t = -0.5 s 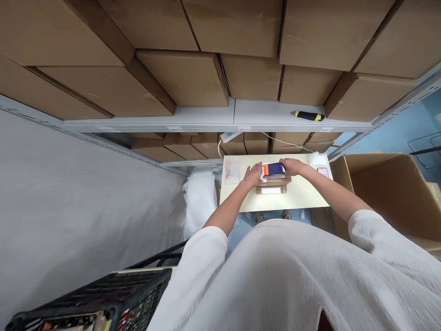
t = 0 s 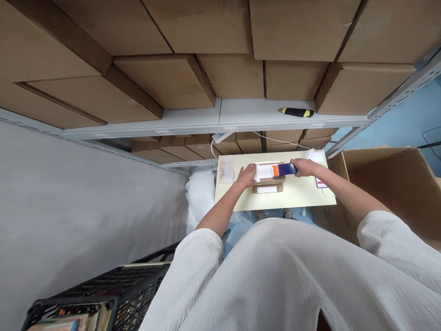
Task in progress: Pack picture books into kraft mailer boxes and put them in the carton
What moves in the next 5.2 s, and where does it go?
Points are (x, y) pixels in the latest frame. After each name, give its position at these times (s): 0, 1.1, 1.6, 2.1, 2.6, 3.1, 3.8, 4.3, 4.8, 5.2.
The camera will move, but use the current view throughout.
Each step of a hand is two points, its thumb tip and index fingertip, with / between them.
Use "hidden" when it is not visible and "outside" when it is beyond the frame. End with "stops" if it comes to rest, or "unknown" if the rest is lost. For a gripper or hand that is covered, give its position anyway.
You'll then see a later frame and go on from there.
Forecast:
small kraft mailer box: (267, 177) (270, 176) (270, 176) (270, 175) (270, 177) (269, 177) (268, 176) (267, 163) (269, 174) (268, 175)
orange and blue tape dispenser: (285, 169) (301, 169) (292, 170) (293, 172) (301, 174) stops
left hand: (255, 181)/(257, 164) (255, 181)/(258, 164) (256, 182)/(259, 164) (257, 183)/(260, 165) (256, 182)/(260, 165) (258, 183)/(258, 167) (260, 173)/(253, 163) (251, 158)/(251, 155) (257, 185)/(251, 174) (255, 169)/(245, 163)
right hand: (296, 175)/(291, 167) (312, 175)/(307, 168) (301, 174)/(295, 167) (295, 182)/(296, 172) (304, 176)/(306, 177) (300, 183)/(302, 180) (276, 169)/(284, 161) (284, 158)/(286, 154) (284, 180)/(285, 180) (282, 168)/(285, 164)

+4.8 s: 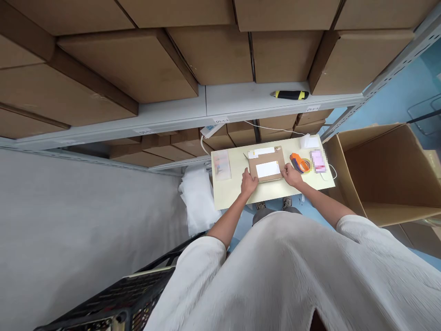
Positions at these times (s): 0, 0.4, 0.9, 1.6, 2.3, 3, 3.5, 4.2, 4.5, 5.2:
foam-wrapped picture book: (222, 165) (222, 165) (222, 165) (222, 165) (222, 165) (221, 166) (222, 165) (214, 161) (226, 142) (263, 160)
left hand: (255, 177)/(248, 167) (251, 161)/(240, 156) (240, 161)/(233, 158) (255, 166)/(255, 159) (256, 177)/(253, 160) (220, 167)/(214, 164) (223, 170)/(215, 169) (215, 167)/(209, 165) (221, 156)/(214, 152) (251, 159)/(252, 155)
right hand: (282, 168)/(283, 168) (279, 157)/(282, 152) unknown

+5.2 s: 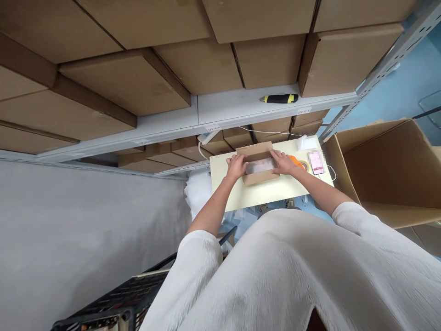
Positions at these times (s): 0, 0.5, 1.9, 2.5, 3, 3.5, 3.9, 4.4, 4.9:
orange and blue tape dispenser: (298, 163) (298, 163) (298, 163) (298, 163) (298, 163) (296, 164) (296, 164) (286, 156) (274, 147)
left hand: (247, 163)/(248, 159) (230, 167)/(224, 158) (245, 168)/(238, 156) (252, 172)/(255, 166) (257, 174)/(257, 163) (256, 170)/(256, 163) (257, 170)/(256, 162) (255, 170)/(257, 163) (252, 171)/(257, 164)
right hand: (272, 172)/(268, 149) (274, 164)/(277, 146) (269, 150)/(272, 144) (274, 162)/(273, 157) (283, 165)/(281, 158) (292, 171)/(293, 169) (292, 172)/(292, 169) (292, 158)/(290, 158) (282, 146)/(280, 148)

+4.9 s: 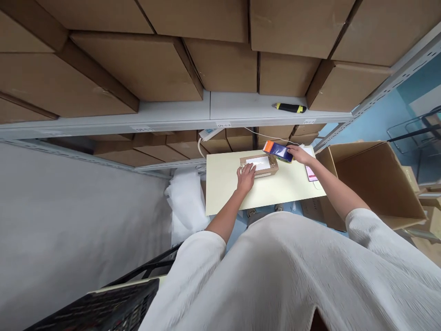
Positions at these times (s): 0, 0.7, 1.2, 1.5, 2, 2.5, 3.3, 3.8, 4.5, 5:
orange and blue tape dispenser: (278, 151) (267, 157) (268, 158) (270, 157) (268, 159) stops
left hand: (254, 173)/(258, 166) (250, 173)/(256, 168) (249, 172)/(255, 168) (251, 159)/(250, 157) (254, 160)/(248, 155) (235, 161)/(225, 156) (236, 164)/(229, 162) (243, 164)/(238, 162) (243, 166)/(244, 154) (249, 172)/(247, 154)
right hand: (287, 150)/(283, 153) (271, 167)/(274, 158) (270, 168)/(274, 159) (271, 169)/(275, 160) (271, 168)/(273, 160) (271, 167)/(273, 159) (270, 167)/(272, 159) (271, 166)/(273, 159) (270, 166)/(271, 159) (275, 168)/(274, 160)

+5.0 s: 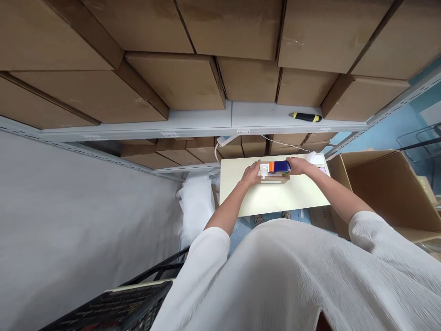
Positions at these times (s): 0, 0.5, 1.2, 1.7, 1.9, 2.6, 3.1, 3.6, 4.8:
orange and blue tape dispenser: (280, 166) (310, 167) (297, 170) (293, 170) (293, 169) (305, 173) stops
right hand: (289, 174)/(287, 166) (321, 173)/(317, 167) (308, 176)/(302, 168) (297, 176)/(297, 168) (298, 177)/(297, 167) (301, 171)/(306, 178) (305, 173)/(307, 173) (303, 179)/(303, 177) (304, 175)/(308, 174)

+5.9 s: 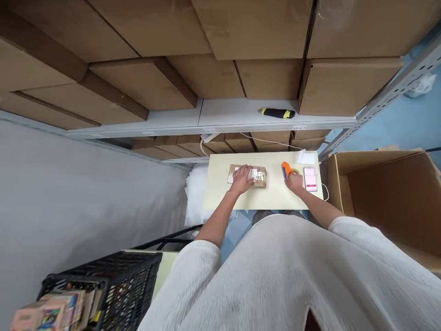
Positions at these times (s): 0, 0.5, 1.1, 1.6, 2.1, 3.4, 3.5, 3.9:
orange and blue tape dispenser: (289, 172) (266, 155) (230, 113) (229, 109) stops
white paper label: (307, 158) (307, 158) (307, 158) (298, 155) (301, 156) (303, 155) stops
left hand: (252, 178)/(252, 166) (241, 179)/(244, 171) (242, 184)/(245, 174) (262, 173)/(267, 167) (286, 174)/(290, 169) (301, 157)/(301, 158) (301, 158)/(302, 159) (295, 158)/(299, 160)
right hand: (286, 180)/(286, 178) (272, 165)/(274, 162) (235, 116)/(236, 108) (280, 149)/(278, 150) (297, 159)/(303, 158) (307, 157)/(313, 157) (307, 157)/(313, 157) (315, 155)/(318, 157)

